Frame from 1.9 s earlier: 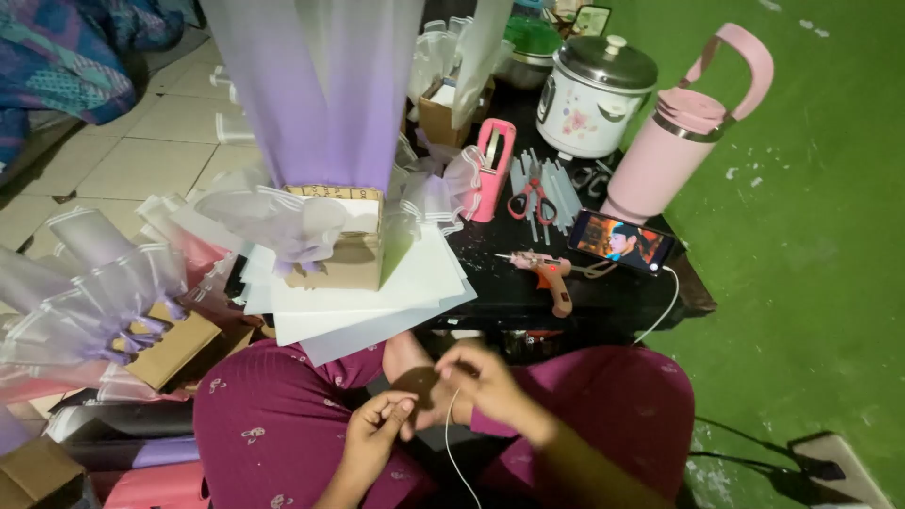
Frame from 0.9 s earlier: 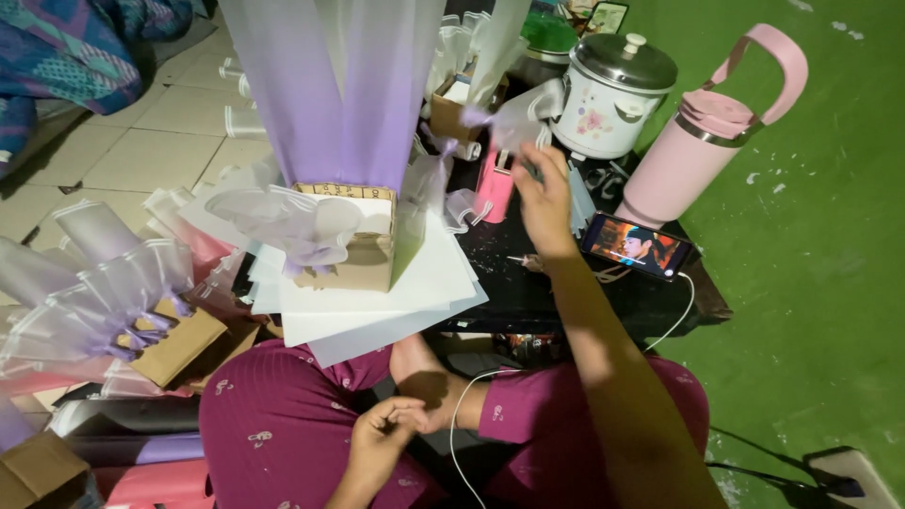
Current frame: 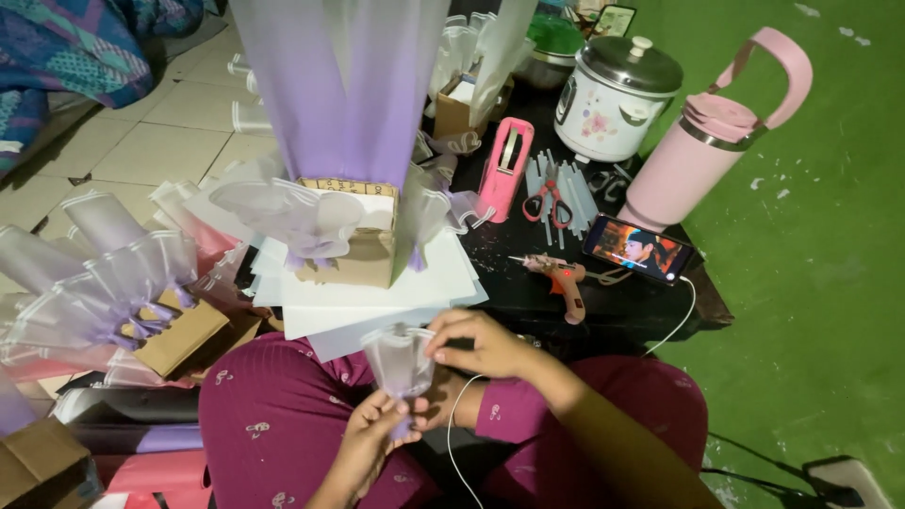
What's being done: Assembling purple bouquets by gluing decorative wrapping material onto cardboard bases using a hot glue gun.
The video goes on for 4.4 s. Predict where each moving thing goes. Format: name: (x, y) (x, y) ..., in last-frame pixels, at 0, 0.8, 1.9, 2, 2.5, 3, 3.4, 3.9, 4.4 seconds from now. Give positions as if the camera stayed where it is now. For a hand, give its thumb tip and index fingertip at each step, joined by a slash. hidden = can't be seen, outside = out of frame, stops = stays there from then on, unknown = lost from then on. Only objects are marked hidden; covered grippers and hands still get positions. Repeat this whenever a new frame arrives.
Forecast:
cardboard bouquet base with purple wrapping: (345, 205) (345, 205) (345, 205) (345, 205) (347, 209) (300, 325) (309, 343) (307, 347) (307, 350)
purple-white pleated wrapping fan: (400, 368) (389, 366) (353, 369) (346, 372) (381, 381) (448, 501) (427, 428) (449, 388) (446, 360)
purple-white pleated wrapping fan: (421, 219) (441, 217) (388, 426) (406, 464) (431, 464) stops
left hand: (404, 406)/(417, 387) (396, 402)/(407, 388) (378, 410)/(377, 393) (368, 408)/(369, 395) (382, 422)/(382, 401) (417, 494)/(431, 481) (408, 475)/(396, 421) (418, 430)/(411, 423) (414, 405)/(409, 362)
right hand: (438, 360)/(430, 358) (451, 260)/(456, 248) (381, 436)/(387, 414) (376, 439)/(384, 407) (381, 248)/(385, 229) (371, 351)/(372, 333) (379, 367)/(372, 343) (385, 383)/(377, 350) (463, 348)/(446, 326)

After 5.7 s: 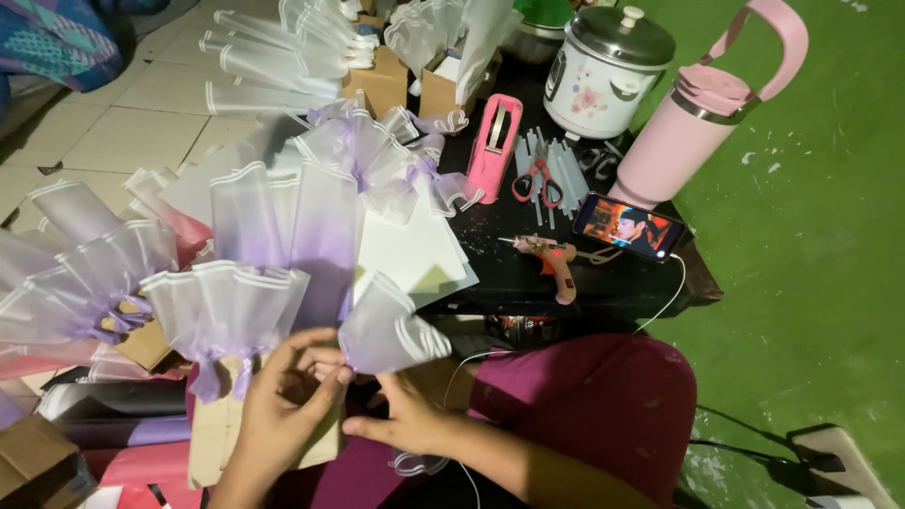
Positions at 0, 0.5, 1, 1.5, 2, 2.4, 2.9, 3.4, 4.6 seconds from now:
purple-white pleated wrapping fan: (385, 331) (405, 336) (429, 335) (431, 357) (355, 337) (347, 370) (333, 371) (340, 389) (280, 379)
pink hot glue gun: (550, 257) (550, 257) (550, 257) (557, 250) (564, 362) (510, 417) (512, 419) (512, 429) (530, 373)
left hand: (346, 380)/(335, 334) (375, 383)/(373, 373) (396, 399)/(396, 376) (406, 397)/(411, 380) (386, 395)/(391, 394) (395, 420)/(387, 384) (391, 417)/(385, 380) (395, 423)/(389, 391) (337, 428)/(310, 394)
right hand: (349, 426)/(357, 355) (358, 444)/(351, 394) (524, 298)/(525, 294) (567, 272)/(565, 284) (564, 370)/(525, 373) (500, 431)/(476, 414) (499, 434)/(497, 438) (502, 453)/(480, 438) (523, 374)/(491, 345)

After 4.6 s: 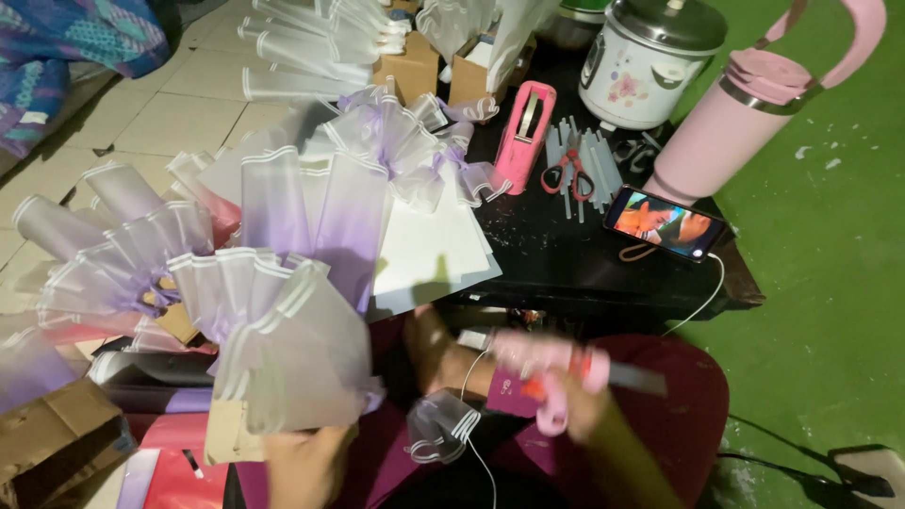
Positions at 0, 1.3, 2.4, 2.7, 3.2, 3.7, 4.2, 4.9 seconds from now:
cardboard bouquet base with purple wrapping: (276, 283) (276, 283) (248, 325) (245, 325) (246, 323) (250, 323) (253, 324) (263, 321)
purple-white pleated wrapping fan: (300, 361) (403, 372) (320, 330) (314, 326) (325, 317) (325, 318) (325, 319) (343, 323)
pink hot glue gun: (549, 368) (570, 241) stops
left hand: (353, 412)/(328, 376) (371, 421)/(363, 410) (299, 393)/(282, 380) (286, 385)/(274, 374) (294, 382)/(278, 368) (295, 391)/(280, 373) (294, 387)/(279, 377) (262, 372)/(246, 359)
right hand: (541, 369)/(510, 337) (468, 289)/(471, 287) (350, 385)/(339, 345) (344, 389)/(330, 348) (322, 374)/(320, 354) (321, 370)/(316, 360) (315, 370)/(313, 377) (318, 373)/(314, 373)

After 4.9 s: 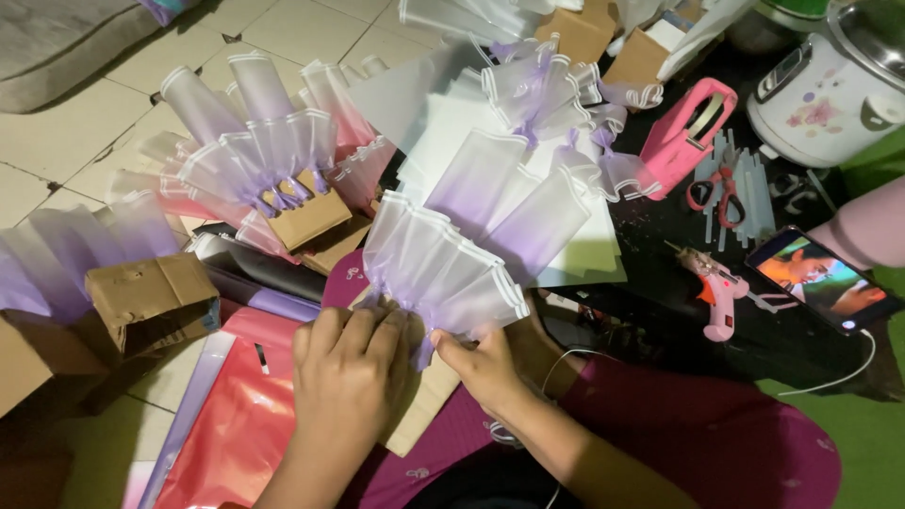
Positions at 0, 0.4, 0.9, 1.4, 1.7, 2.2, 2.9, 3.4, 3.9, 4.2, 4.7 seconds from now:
cardboard bouquet base with purple wrapping: (431, 280) (437, 287) (441, 289) (457, 289) (445, 288) (425, 316) (418, 323) (419, 323) (416, 323) (417, 324) (426, 325)
purple-white pleated wrapping fan: (474, 297) (473, 302) (475, 299) (480, 303) (473, 305) (472, 321) (477, 321) (489, 322) (485, 321) (486, 322) (507, 325)
left hand: (407, 328)/(397, 310) (398, 342)/(400, 303) (397, 334)/(400, 295) (366, 367)/(358, 354) (335, 370)/(302, 326) (372, 438)/(343, 374) (401, 449)/(353, 381) (415, 450)/(359, 382) (421, 455)/(359, 378) (419, 456)/(365, 380) (425, 462)/(366, 383)
right hand: (436, 339)/(432, 336) (437, 342)/(431, 338) (435, 342)/(429, 334) (442, 341)/(441, 340) (440, 348)/(442, 331) (455, 372)/(451, 329) (462, 383)/(451, 342) (465, 388)/(480, 374) (445, 419)/(431, 386) stops

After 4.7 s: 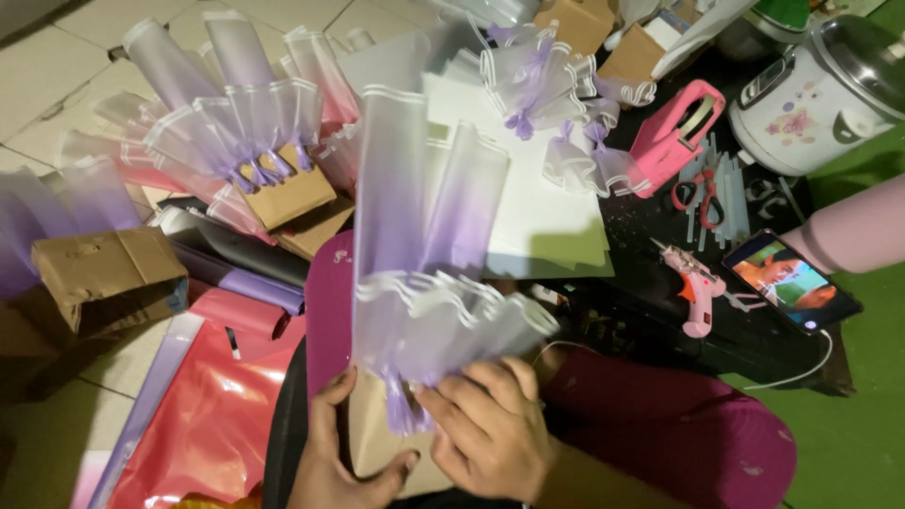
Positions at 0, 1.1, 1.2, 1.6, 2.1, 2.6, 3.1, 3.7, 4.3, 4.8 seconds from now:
cardboard bouquet base with purple wrapping: (420, 325) (424, 327) (421, 326) (418, 323) (415, 316) (406, 330) (381, 222) (383, 209) stops
purple-white pleated wrapping fan: (502, 329) (500, 323) (491, 330) (484, 327) (478, 321) (476, 334) (447, 225) (432, 213) stops
purple-white pleated wrapping fan: (530, 413) (530, 413) (530, 413) (530, 413) (530, 413) (530, 413) (530, 413) (506, 415) (588, 370) (548, 355)
left hand: (408, 463)/(350, 380) (405, 462)/(352, 376) (397, 456)/(348, 377) (391, 450)/(349, 372) (388, 446)/(345, 369) (367, 446)/(332, 375) (359, 334)/(329, 264) (312, 329)/(263, 282) (549, 411)/(536, 364) (507, 376)/(507, 364)
right hand: (435, 420)/(419, 386) (441, 389)/(429, 374) (468, 392)/(464, 382) (463, 399)/(460, 384) (453, 393)/(447, 376) (473, 408)/(458, 391) (620, 373)/(614, 358) (528, 437)/(520, 402) (618, 386)/(619, 394) (693, 367)/(697, 372)

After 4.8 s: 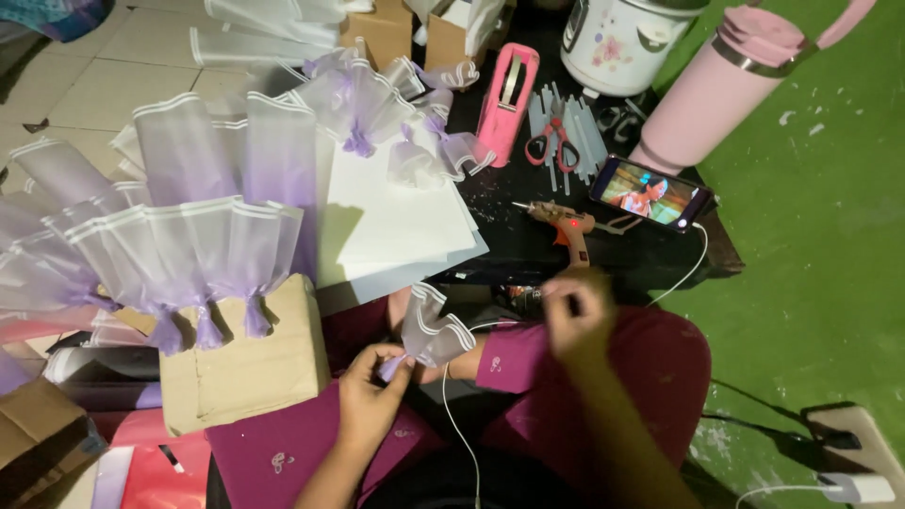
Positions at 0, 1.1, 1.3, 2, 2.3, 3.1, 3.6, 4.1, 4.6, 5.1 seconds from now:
purple-white pleated wrapping fan: (430, 332) (397, 316) (377, 322) (374, 322) (369, 320) (368, 319) (371, 321) (397, 328) (407, 328) (401, 358)
pink hot glue gun: (567, 226) (555, 297) (518, 351) (483, 362) (480, 367) (476, 383) (480, 376) (574, 245) (574, 236) (556, 233)
left hand: (408, 367)/(404, 356) (398, 363)/(409, 343) (396, 368)/(396, 353) (395, 368)/(389, 354) (391, 364)/(387, 349) (390, 362)/(388, 352) (392, 366)/(387, 351) (402, 373)/(405, 355) (409, 374)/(412, 363) (410, 423)/(402, 412)
right hand: (548, 290)/(550, 293) (560, 329)/(539, 310) (522, 347)/(496, 363) (473, 371)/(462, 364) (466, 379)/(460, 371) (464, 401)/(450, 378) (470, 393)/(481, 383) (578, 242)/(563, 238) (569, 236)/(576, 279) (438, 298)/(431, 295)

